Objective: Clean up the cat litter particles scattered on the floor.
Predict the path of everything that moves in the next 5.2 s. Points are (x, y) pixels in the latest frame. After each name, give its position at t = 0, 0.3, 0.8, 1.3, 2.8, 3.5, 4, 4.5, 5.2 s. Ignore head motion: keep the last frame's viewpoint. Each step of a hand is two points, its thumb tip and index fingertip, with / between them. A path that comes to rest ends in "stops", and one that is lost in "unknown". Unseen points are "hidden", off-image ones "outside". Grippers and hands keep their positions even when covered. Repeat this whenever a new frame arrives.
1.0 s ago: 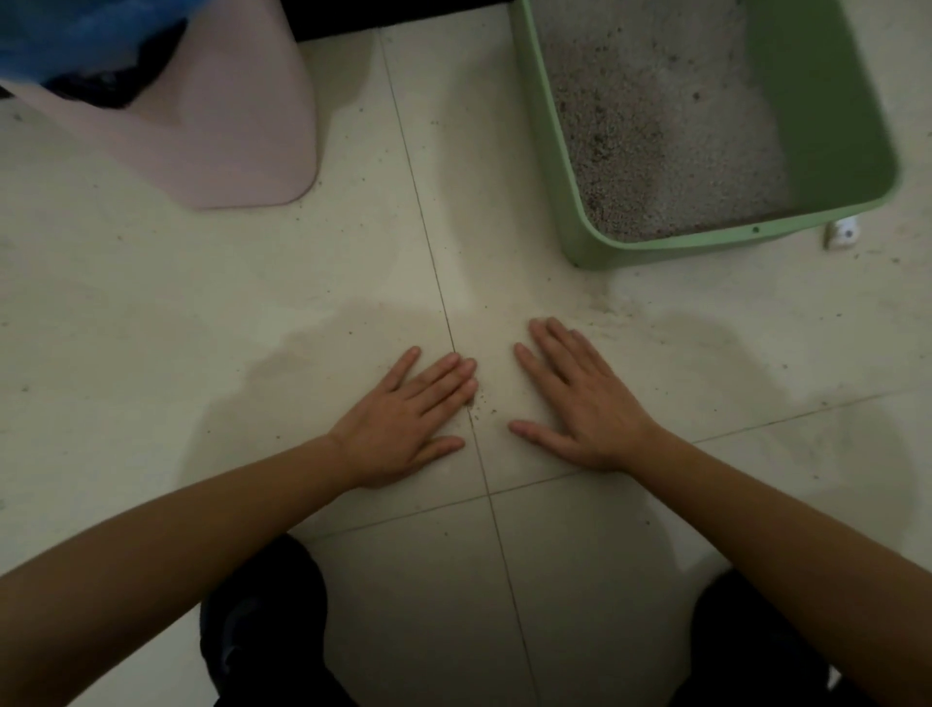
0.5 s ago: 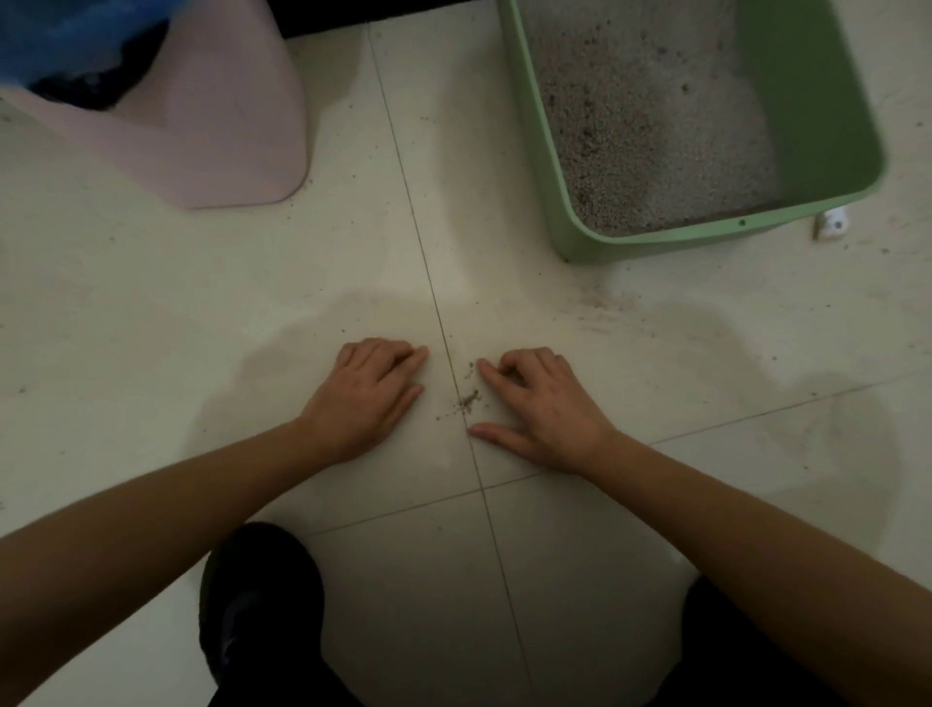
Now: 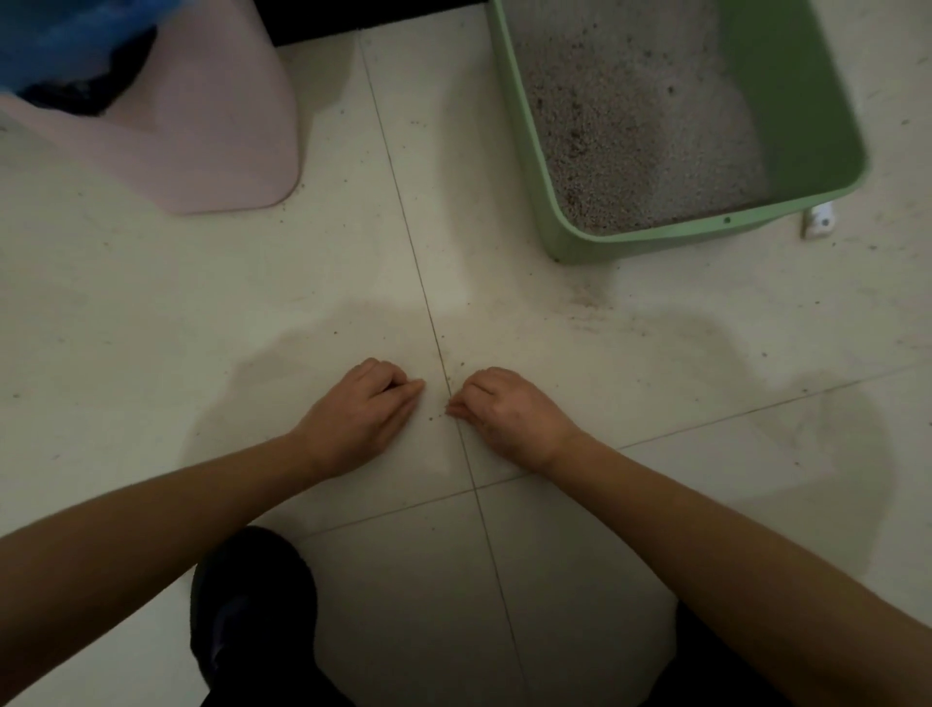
small pile of gray cat litter particles: (453, 408) (472, 399) (478, 400) (425, 379) (479, 399) (470, 403) (470, 405) (455, 411) (469, 398)
left hand: (414, 394)/(409, 382) (450, 402)/(448, 381) (472, 397)/(462, 395) outside (467, 451)/(463, 381) (435, 453)/(444, 388) (430, 436)/(439, 378) (392, 375)/(395, 350) (463, 406)/(456, 394)
right hand: (451, 406)/(463, 403) (506, 373)/(514, 371) (512, 352)/(519, 353) outside (506, 410)/(543, 330) (486, 454)/(487, 374) (491, 436)/(477, 380) (457, 410)/(460, 403) (519, 395)/(518, 383)

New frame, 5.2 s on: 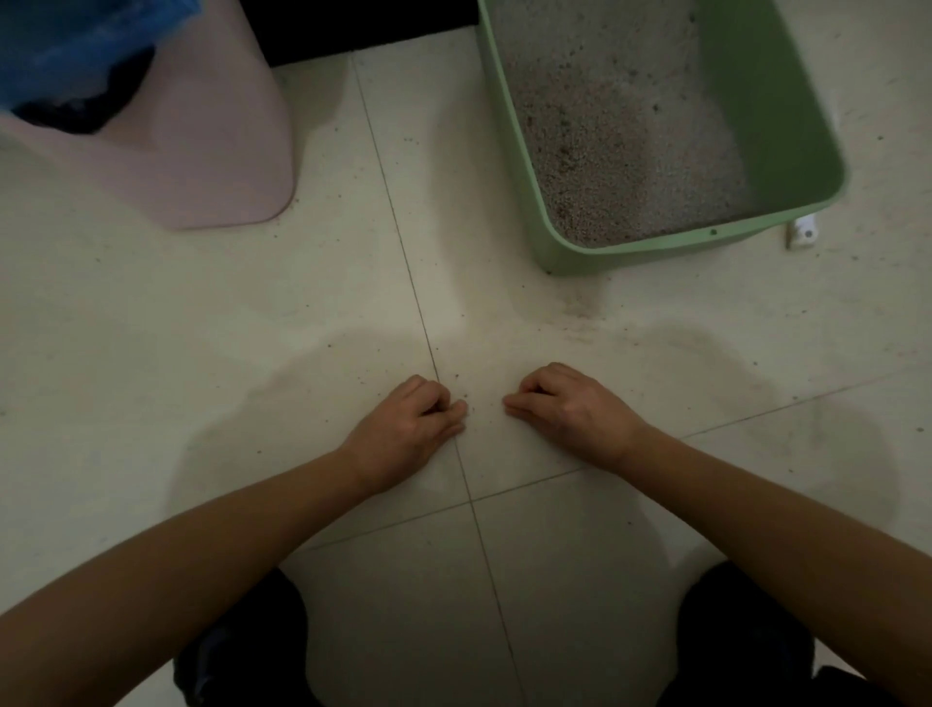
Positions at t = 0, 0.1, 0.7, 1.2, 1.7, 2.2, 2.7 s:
left hand: (459, 418)/(452, 407) (457, 418)/(449, 412) outside/(139, 2) outside outside (445, 362)/(445, 360) (470, 397)/(460, 400)
right hand: (514, 406)/(513, 394) (511, 403)/(514, 397) (341, 74)/(336, 86) outside outside (527, 382)/(523, 372) (513, 388)/(506, 384)

